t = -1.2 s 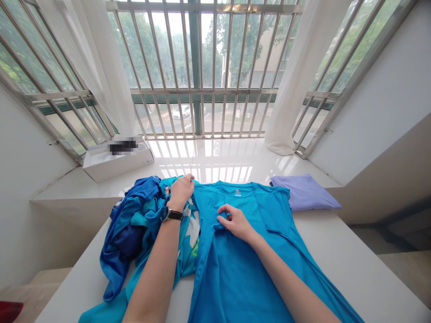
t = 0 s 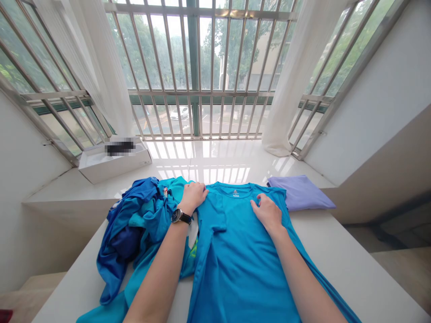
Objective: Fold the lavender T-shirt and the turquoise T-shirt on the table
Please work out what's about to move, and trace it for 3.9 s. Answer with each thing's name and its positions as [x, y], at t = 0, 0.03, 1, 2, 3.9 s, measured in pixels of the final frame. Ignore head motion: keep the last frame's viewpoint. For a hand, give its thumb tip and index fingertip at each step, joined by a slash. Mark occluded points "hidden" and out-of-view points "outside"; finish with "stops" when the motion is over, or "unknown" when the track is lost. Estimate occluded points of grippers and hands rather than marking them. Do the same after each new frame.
left hand: [208, 190]/[205, 192] [209, 191]/[206, 192] [214, 185]/[213, 182] outside [285, 201]/[281, 195]
right hand: [253, 200]/[256, 199] [254, 200]/[258, 199] [255, 199]/[257, 203] outside unknown

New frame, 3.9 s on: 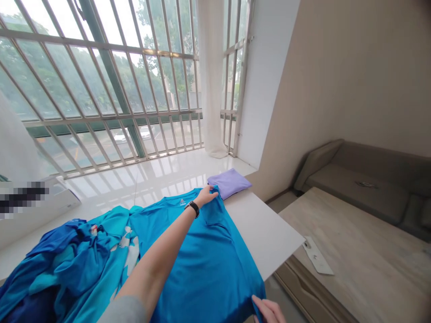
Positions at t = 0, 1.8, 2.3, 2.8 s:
turquoise T-shirt: [199, 260] [197, 279] [181, 290] [202, 268]
left hand: [217, 193]/[215, 190] [164, 255]/[169, 248] [130, 303]/[137, 294] [157, 215]/[155, 209]

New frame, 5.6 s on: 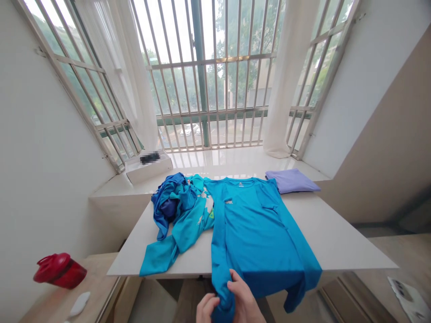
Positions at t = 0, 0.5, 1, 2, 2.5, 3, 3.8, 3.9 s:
right hand: [228, 281]/[224, 278] [228, 302]/[228, 280] [315, 305]/[314, 305] [306, 300]/[302, 303] unknown

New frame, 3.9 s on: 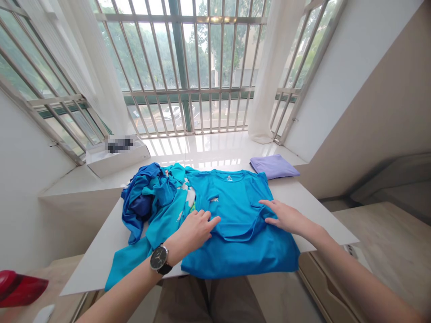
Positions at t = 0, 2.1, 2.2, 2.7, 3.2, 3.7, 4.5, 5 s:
turquoise T-shirt: [238, 224] [235, 213] [237, 214] [235, 209] [234, 204] [232, 203] [232, 200] [237, 219]
left hand: [215, 232]/[219, 221] [200, 217]/[200, 215] [198, 210]/[198, 207] [202, 185]/[208, 183] [201, 169]/[205, 169] [199, 169]/[202, 163] [194, 223]/[194, 214] [192, 243]/[193, 235]

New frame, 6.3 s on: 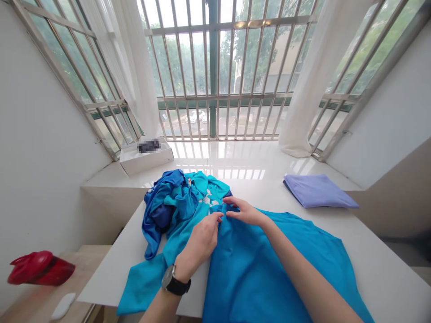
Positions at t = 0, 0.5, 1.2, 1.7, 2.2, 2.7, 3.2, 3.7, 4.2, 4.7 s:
turquoise T-shirt: [277, 267] [280, 267] [282, 268] [285, 265] [284, 262] [284, 263] [285, 265] [288, 275] stops
left hand: [217, 222]/[225, 215] [224, 208]/[225, 209] [242, 214]/[242, 216] [248, 216]/[246, 219] [247, 229]/[245, 230] [243, 238]/[240, 237] [243, 252]/[243, 240] [248, 240]/[247, 231] [255, 258]/[248, 254] [246, 220]/[243, 217]
right hand: [226, 214]/[222, 202] [240, 220]/[236, 217] [252, 221]/[247, 217] [251, 219]/[246, 216] [252, 219]/[249, 215] [253, 221]/[250, 216] [275, 236]/[269, 230] [307, 230]/[302, 233] [303, 229]/[297, 231] [297, 230]/[291, 231]

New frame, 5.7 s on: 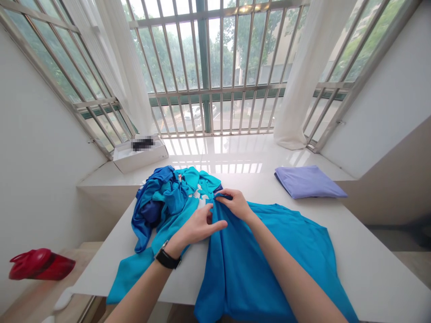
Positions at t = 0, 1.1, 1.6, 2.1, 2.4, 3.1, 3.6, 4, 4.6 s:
left hand: [222, 220]/[218, 209] [256, 255]/[255, 238] [273, 229]/[274, 229] [273, 229]/[275, 224] [272, 228]/[275, 222] [260, 196]/[264, 199] [279, 215]/[280, 212] [278, 224]/[280, 223] [277, 227]/[280, 226]
right hand: [216, 198]/[214, 197] [246, 192]/[245, 187] [334, 233]/[330, 234] [298, 225]/[303, 228] [296, 225]/[303, 228] [285, 231]/[285, 231] [261, 266]/[260, 268] [292, 242]/[293, 235] [302, 243]/[305, 247]

